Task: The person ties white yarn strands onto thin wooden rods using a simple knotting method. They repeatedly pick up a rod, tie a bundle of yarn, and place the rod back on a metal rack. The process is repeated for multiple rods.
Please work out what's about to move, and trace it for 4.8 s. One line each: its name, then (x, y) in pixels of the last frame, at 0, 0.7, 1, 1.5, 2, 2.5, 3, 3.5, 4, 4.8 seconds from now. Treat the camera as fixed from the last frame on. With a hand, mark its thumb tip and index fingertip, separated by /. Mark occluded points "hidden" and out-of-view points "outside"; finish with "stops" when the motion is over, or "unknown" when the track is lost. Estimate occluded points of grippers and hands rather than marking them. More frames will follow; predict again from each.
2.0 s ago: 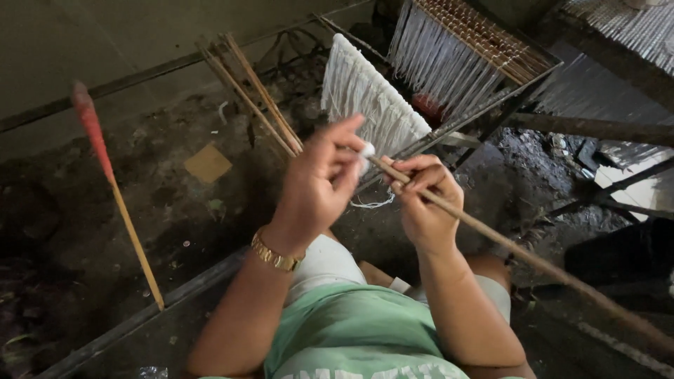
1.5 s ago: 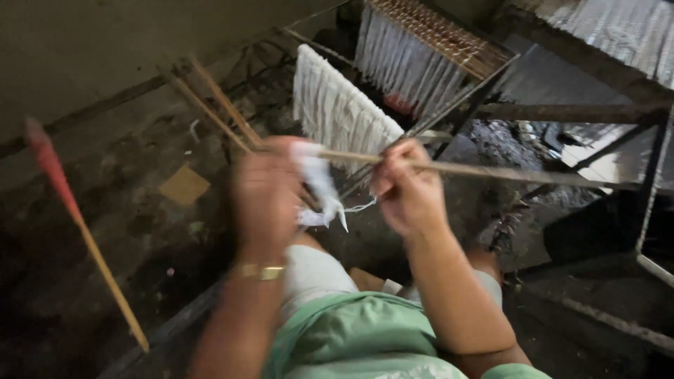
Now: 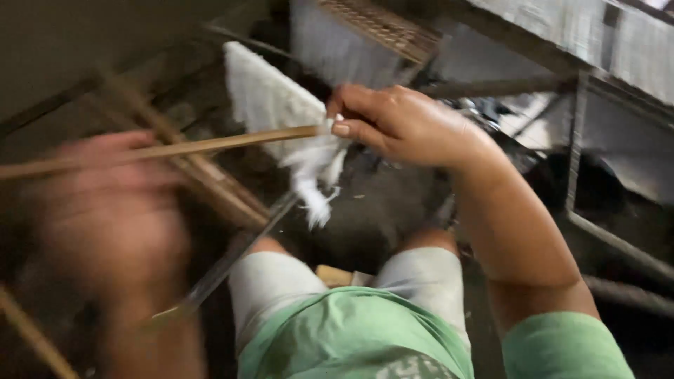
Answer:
long thin wooden rod: (226, 144) (245, 148) (157, 135) (138, 125) (159, 133) (159, 140) (170, 125) (164, 122) (167, 122) (145, 118)
bundle of white yarn strands: (312, 177) (272, 191) (273, 186) (275, 165) (266, 171) (277, 207) (248, 179) (270, 200) (274, 200) (275, 168)
left hand: (83, 170)/(117, 142) (207, 147)/(237, 137) (191, 141)/(198, 130) (262, 148)/(266, 139) (242, 146)/(256, 132) (276, 161)/(282, 157) (169, 145)/(189, 139) (206, 145)/(224, 145) (213, 144)/(228, 141) (285, 161)/(275, 149)
right hand: (337, 133)/(333, 127) (257, 152)/(256, 134) (280, 113)/(275, 115) (281, 122)/(279, 117) (304, 133)/(279, 124) (287, 144)/(297, 131) (308, 135)/(301, 130) (288, 136)/(298, 129) (290, 141)/(290, 130) (280, 115)/(278, 117)

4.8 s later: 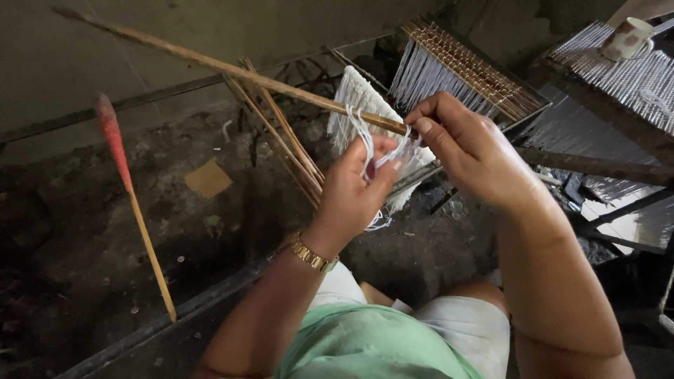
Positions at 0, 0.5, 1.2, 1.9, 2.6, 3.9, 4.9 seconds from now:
long thin wooden rod: (316, 100) (315, 102) (317, 117) (311, 108) (364, 113) (399, 110) (391, 93)
bundle of white yarn strands: (392, 166) (375, 173) (380, 190) (381, 186) (403, 174) (420, 170) (414, 160)
left hand: (400, 164)/(394, 152) (367, 143)/(371, 146) (388, 156)/(389, 150) (376, 151)/(381, 148) (369, 127)/(368, 120) (256, 97)/(268, 95) (407, 103)/(419, 92)
right hand: (417, 123)/(411, 126) (410, 139)/(409, 128) (392, 151)/(408, 145) (396, 145)/(406, 139) (431, 132)/(415, 119) (460, 129)/(464, 126) (459, 114)/(447, 108)

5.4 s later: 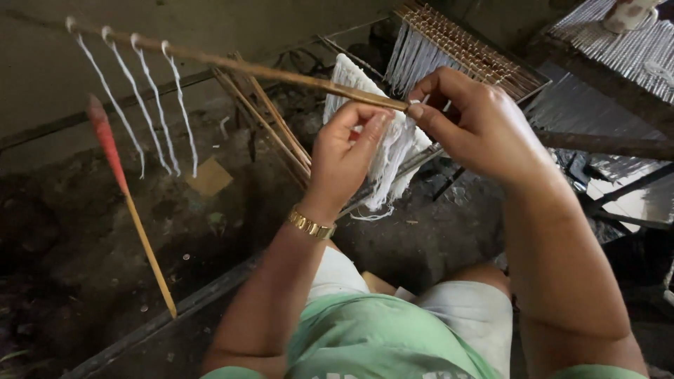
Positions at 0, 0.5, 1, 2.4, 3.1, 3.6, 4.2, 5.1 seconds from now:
long thin wooden rod: (321, 85) (315, 84) (310, 77) (309, 74) (299, 80) (297, 81) (317, 70) (318, 77)
bundle of white yarn strands: (392, 158) (380, 168) (367, 153) (382, 166) (381, 172) (377, 165) (379, 164) (389, 168)
left hand: (393, 122)/(395, 120) (359, 113)/(361, 112) (355, 108)/(365, 108) (389, 128)/(391, 131) (386, 131)/(385, 131) (371, 111)/(382, 110) (389, 124)/(396, 123) (362, 115)/(365, 113)
right hand: (414, 111)/(413, 106) (411, 109)/(415, 113) (404, 112)/(413, 103) (405, 116)/(414, 112) (391, 123)/(403, 113) (398, 104)/(401, 110) (403, 106)/(401, 97) (437, 113)/(412, 106)

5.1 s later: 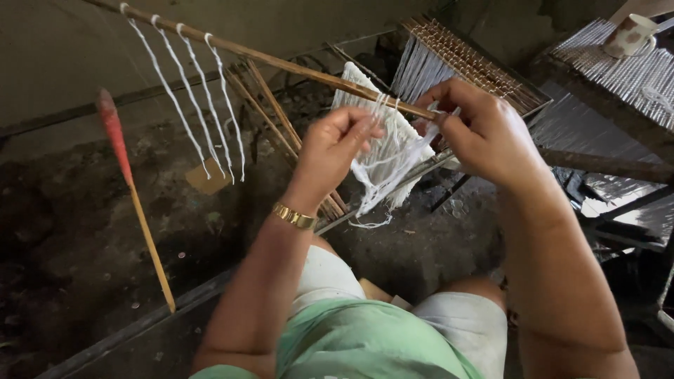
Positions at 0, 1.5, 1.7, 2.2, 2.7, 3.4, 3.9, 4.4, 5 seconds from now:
long thin wooden rod: (332, 81) (366, 67) outside (394, 51) (346, 57) (340, 68) (329, 72) (327, 75) (319, 73)
bundle of white yarn strands: (395, 174) (430, 148) (465, 103) (443, 129) (412, 162) (383, 158) (394, 156) (402, 158) (399, 160)
left hand: (371, 121)/(374, 119) (270, 81)/(285, 82) (271, 127)/(290, 144) (423, 88)/(434, 82) (431, 131)/(428, 125) (376, 104)/(392, 109) (398, 123)/(405, 123) (405, 131)/(405, 140) (404, 136)/(409, 131)
right hand: (445, 122)/(421, 115) (466, 94)/(470, 94) (518, 18)/(540, 30) (479, 82)/(469, 73) (458, 93)/(440, 93) (435, 105)/(437, 101) (415, 117)/(418, 107) (417, 117)/(420, 109) (428, 108)/(418, 108)

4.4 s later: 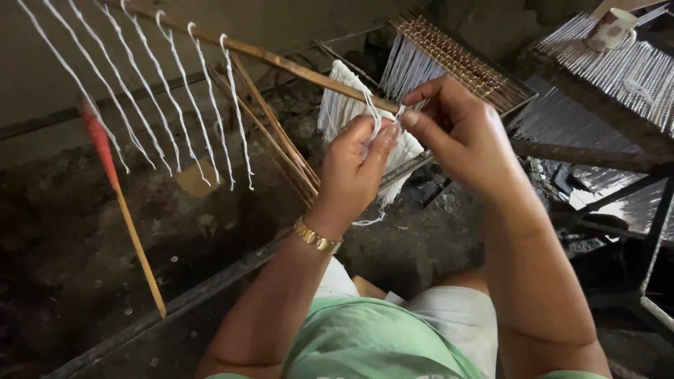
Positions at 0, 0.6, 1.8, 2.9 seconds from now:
long thin wooden rod: (311, 76) (303, 74) (301, 71) (358, 13)
bundle of white yarn strands: (390, 158) (386, 160) (408, 159) (432, 122)
left hand: (392, 131)/(392, 140) (391, 136)/(396, 131) (342, 122)/(330, 120) (280, 139)/(297, 164)
right hand: (403, 117)/(406, 109) (414, 108)/(404, 107) (430, 116)/(419, 110) (460, 45)/(475, 61)

